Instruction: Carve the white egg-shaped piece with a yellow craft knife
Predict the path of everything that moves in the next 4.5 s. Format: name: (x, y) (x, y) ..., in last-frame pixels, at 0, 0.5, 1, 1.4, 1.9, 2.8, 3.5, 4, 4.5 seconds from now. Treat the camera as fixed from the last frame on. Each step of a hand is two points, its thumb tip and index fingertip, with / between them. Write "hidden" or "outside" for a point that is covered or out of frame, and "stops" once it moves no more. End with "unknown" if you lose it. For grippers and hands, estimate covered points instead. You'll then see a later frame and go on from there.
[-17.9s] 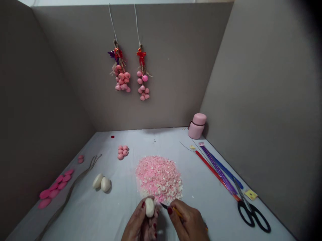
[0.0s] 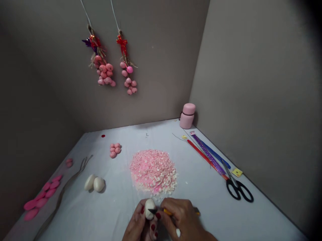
white egg-shaped piece: hidden hidden (149, 209) (150, 205) (149, 210) (160, 198) (158, 205) stops
yellow craft knife: (172, 213) (172, 212) (175, 201) (177, 200) (176, 209) (180, 203) (179, 205) (179, 208) (181, 207)
right hand: (161, 211)/(163, 222) (161, 209)/(163, 221) (163, 193)/(166, 205) (163, 191)/(167, 202) (161, 205)/(164, 214) (166, 201)/(170, 208) (167, 205)/(170, 210) (166, 209)/(170, 212) (168, 206)/(172, 214)

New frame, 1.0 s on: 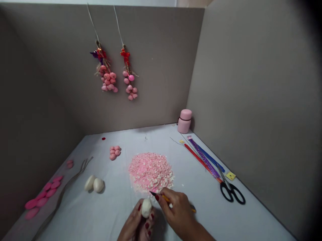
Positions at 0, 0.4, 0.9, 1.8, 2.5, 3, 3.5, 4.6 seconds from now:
white egg-shaped piece: (146, 208) (147, 204) (146, 208) (157, 198) (154, 204) (153, 205) (154, 206) (153, 203)
yellow craft knife: (171, 202) (173, 200) (171, 209) (175, 203) (175, 205) (175, 207) (176, 207) (183, 196)
left hand: (144, 210)/(147, 204) (148, 206)/(148, 199) (148, 211)/(150, 201) (160, 201)/(160, 192) (157, 208)/(158, 199) (158, 210)/(158, 200) (160, 210)/(159, 211) (157, 207)/(161, 201)
right hand: (160, 193)/(163, 205) (160, 191)/(163, 203) (157, 204)/(161, 213) (163, 200)/(166, 208) (163, 205)/(166, 210) (162, 208)/(166, 213) (164, 206)/(168, 214) (170, 187)/(175, 197)

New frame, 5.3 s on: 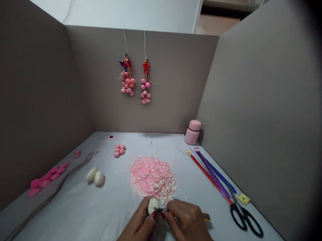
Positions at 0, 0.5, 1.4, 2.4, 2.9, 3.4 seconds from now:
yellow craft knife: (180, 215) (180, 214) (182, 213) (182, 203) (186, 200) (197, 194)
right hand: (166, 211)/(169, 222) (166, 207)/(170, 220) (169, 204)/(171, 218) (177, 196)/(178, 209) (176, 192)/(178, 206) (193, 184)/(189, 194)

